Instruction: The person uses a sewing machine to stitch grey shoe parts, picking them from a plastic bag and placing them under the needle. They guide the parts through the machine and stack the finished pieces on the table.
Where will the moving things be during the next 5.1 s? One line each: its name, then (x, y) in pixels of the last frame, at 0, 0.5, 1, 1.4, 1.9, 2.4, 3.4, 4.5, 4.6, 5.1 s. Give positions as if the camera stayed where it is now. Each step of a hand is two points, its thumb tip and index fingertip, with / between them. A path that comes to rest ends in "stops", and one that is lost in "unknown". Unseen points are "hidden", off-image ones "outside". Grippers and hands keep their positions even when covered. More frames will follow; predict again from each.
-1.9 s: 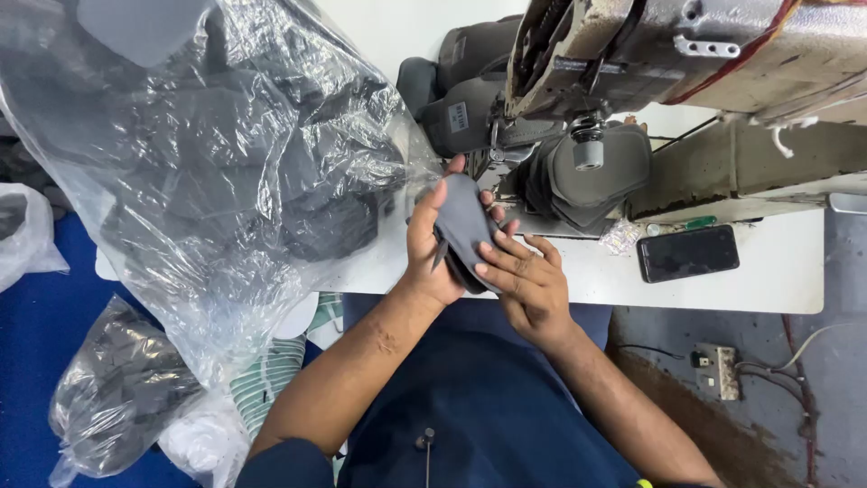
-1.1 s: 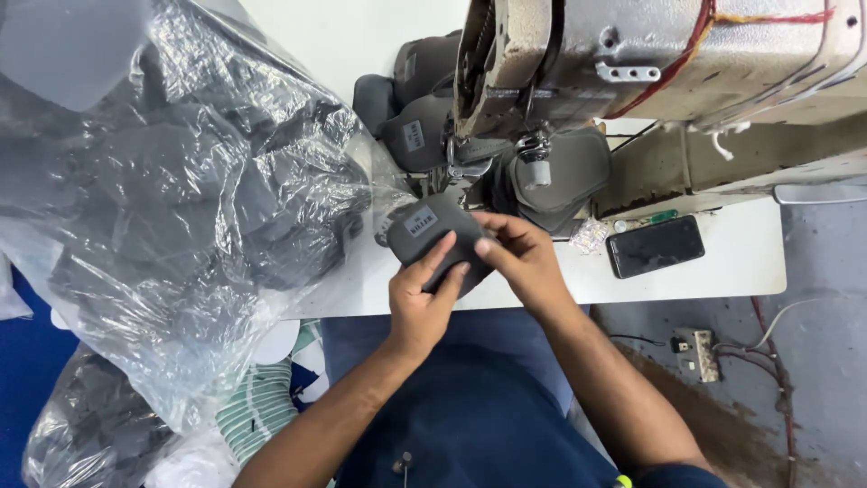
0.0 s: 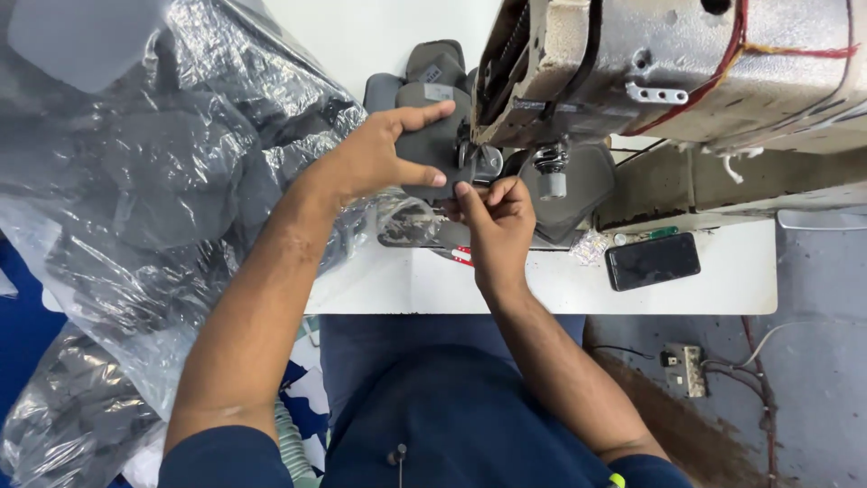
grey padded shoe tongue: (431, 138) (414, 163) (432, 156) (433, 156) (445, 139) stops
grey padded shoe tongue: hidden hidden hidden hidden hidden hidden (442, 272) (462, 261) (472, 251) (460, 193)
left hand: (441, 186)/(454, 110) (407, 178)/(370, 159) (450, 178)/(449, 185) (456, 176)/(456, 182) (423, 284)/(404, 291) (350, 274)/(357, 244) (435, 240)/(456, 205) (490, 289)/(482, 254) (501, 279)/(492, 244) (485, 222)/(462, 172)
right hand: (466, 188)/(490, 197) (466, 183)/(490, 201) (664, 227)/(712, 236) (745, 242)/(802, 229) (573, 288)/(566, 299) (505, 293)/(509, 299) (464, 322)/(451, 282) (511, 268)/(499, 255) (512, 238)/(503, 233) (488, 171)/(495, 174)

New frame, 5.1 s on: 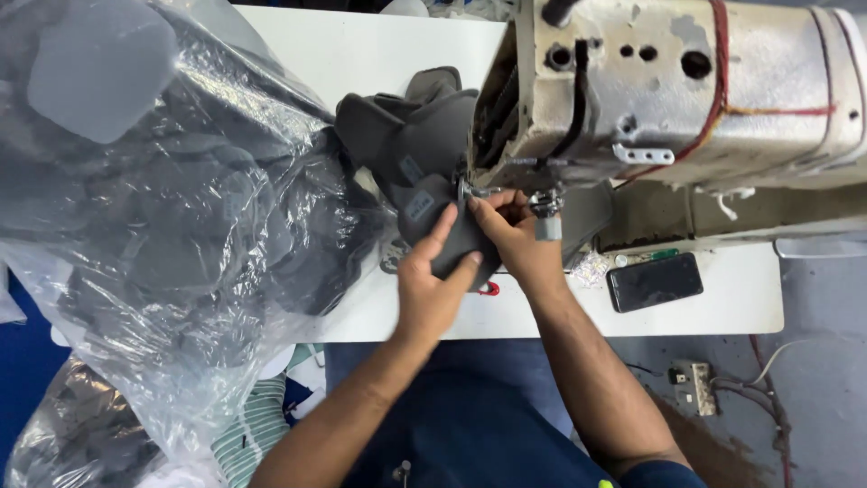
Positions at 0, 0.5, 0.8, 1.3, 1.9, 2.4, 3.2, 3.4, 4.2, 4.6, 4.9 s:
grey padded shoe tongue: (447, 230) (424, 184) (402, 195) (426, 231) (418, 198) (429, 208) stops
grey padded shoe tongue: hidden hidden hidden hidden hidden hidden hidden (444, 346) (438, 326) (431, 315) (434, 310)
left hand: (474, 256)/(451, 207) (433, 227)/(452, 164) (445, 229)/(413, 180) (434, 249)/(431, 242) (440, 209)/(433, 198) (431, 290)/(426, 284) (366, 361)/(368, 365) (461, 401)/(473, 401) (410, 298)/(453, 279) (407, 282)/(434, 263) (412, 272)/(432, 258)
right hand: (477, 204)/(484, 207) (458, 230)/(480, 243) (456, 232)/(480, 245) (468, 240)/(490, 252) (770, 280)/(797, 260) (608, 338)/(609, 335) (496, 357)/(498, 351) (465, 379)/(470, 346) (463, 381)/(434, 335) (472, 357)/(440, 340) (450, 362)/(436, 338)

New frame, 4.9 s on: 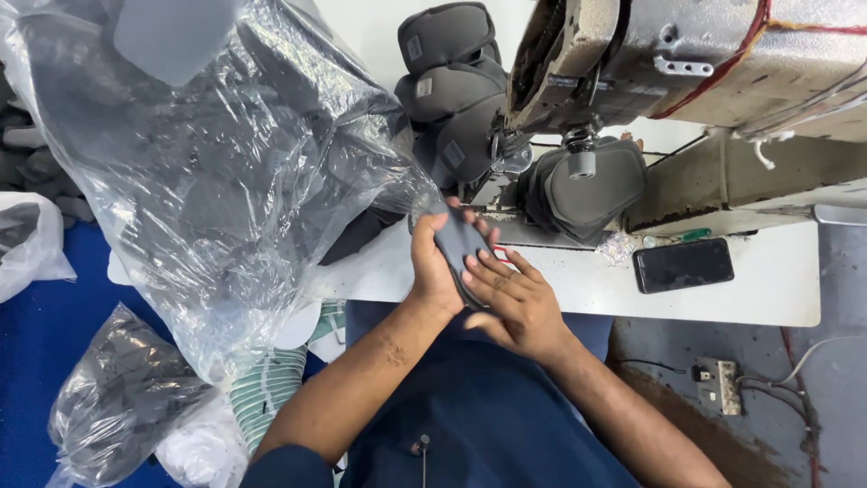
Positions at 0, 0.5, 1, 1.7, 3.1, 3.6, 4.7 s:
grey padded shoe tongue: (462, 253) (466, 232) (476, 202) (464, 129) (457, 153) (461, 142) (461, 142)
left hand: (443, 217)/(461, 206) (487, 263)/(484, 240) (509, 228)/(482, 190) (469, 167)/(488, 120) (480, 166)/(481, 174) (416, 257)/(411, 249) (438, 232)/(473, 201)
right hand: (475, 307)/(463, 279) (503, 258)/(494, 248) (503, 178)/(516, 194) (488, 176)/(512, 195) (766, 226)/(802, 222) (584, 289)/(584, 299) (464, 318)/(461, 265)

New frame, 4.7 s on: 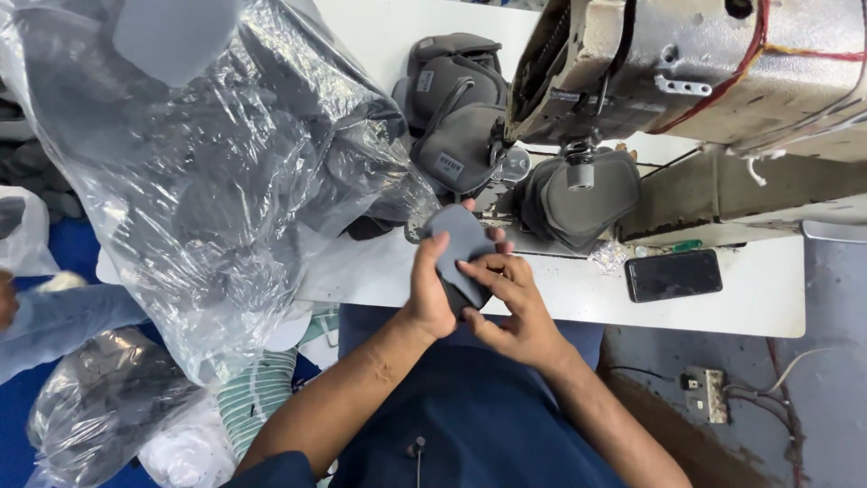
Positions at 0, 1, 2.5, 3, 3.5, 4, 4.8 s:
grey padded shoe tongue: (463, 255) (476, 238) (464, 123) (438, 154) (464, 146) (464, 136) (470, 139)
left hand: (441, 233)/(475, 204) (480, 256)/(429, 211) (473, 163)/(486, 105) (433, 169)/(408, 159) (480, 168)/(473, 166) (469, 139)/(448, 125) (399, 232)/(398, 246)
right hand: (464, 318)/(463, 266) (515, 260)/(503, 250) (496, 173)/(515, 194) (492, 178)/(512, 198) (789, 224)/(821, 229) unknown

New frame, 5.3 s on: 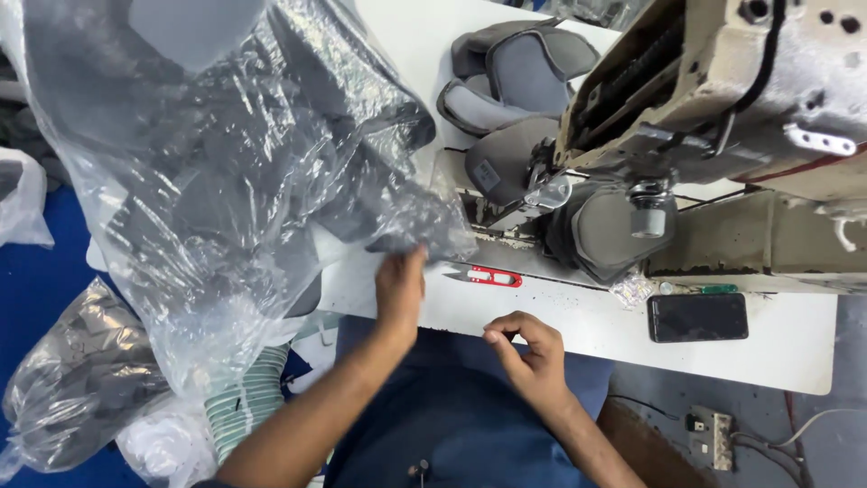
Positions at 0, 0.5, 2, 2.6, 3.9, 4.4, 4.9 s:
grey padded shoe tongue: hidden (480, 288) (480, 286) (485, 271) (498, 199) (506, 143) (475, 174)
left hand: (420, 248)/(417, 265) (471, 337)/(461, 314) (477, 247)/(481, 215) (498, 278)/(438, 218) (514, 234)/(508, 181) (506, 190)/(528, 130) (466, 184)/(432, 159)
right hand: (490, 333)/(491, 333) (495, 315)/(489, 301) (504, 336)/(486, 308) (512, 305)/(508, 288) (532, 210)/(551, 215) (529, 199)/(548, 223) (527, 202)/(548, 223)

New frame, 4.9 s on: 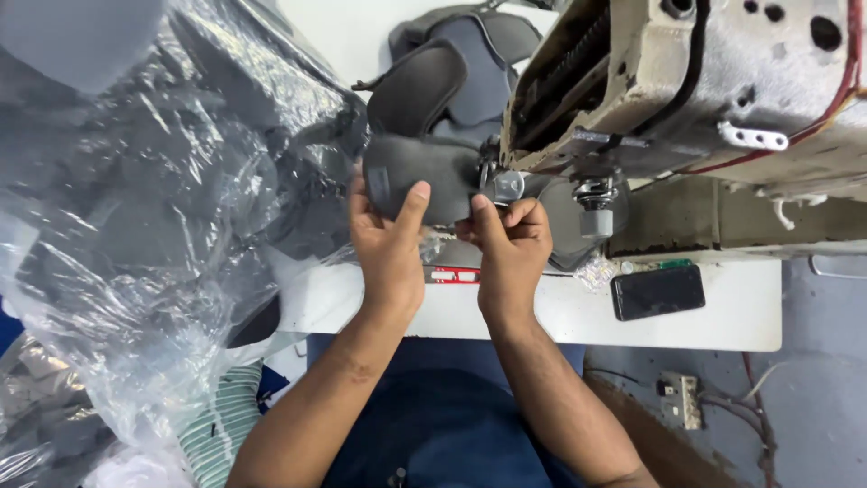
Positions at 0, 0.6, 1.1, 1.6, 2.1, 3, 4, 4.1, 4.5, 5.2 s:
grey padded shoe tongue: (423, 179) (448, 182) (438, 175) (451, 155) (451, 155) (451, 155) (451, 155) (451, 155) (451, 155) hidden
grey padded shoe tongue: hidden hidden hidden hidden (392, 249) (437, 283) (466, 264) (464, 255) (456, 215) (434, 147)
left hand: (415, 190)/(378, 165) (465, 196)/(461, 195) (450, 170)/(443, 163) (383, 294)/(378, 287) (374, 260)/(388, 215) (409, 249)/(447, 227) (497, 289)/(486, 255) (501, 282)/(483, 242) (477, 239)/(459, 185) (457, 196)/(440, 135)
right hand: (485, 199)/(509, 219) (745, 260)/(778, 270) (796, 295)/(820, 272) (547, 338)/(541, 347) (466, 333)/(474, 334) (476, 327)/(449, 305) (502, 246)/(496, 235) (496, 228)/(493, 222) (488, 204)/(498, 211) (482, 200)/(502, 219)

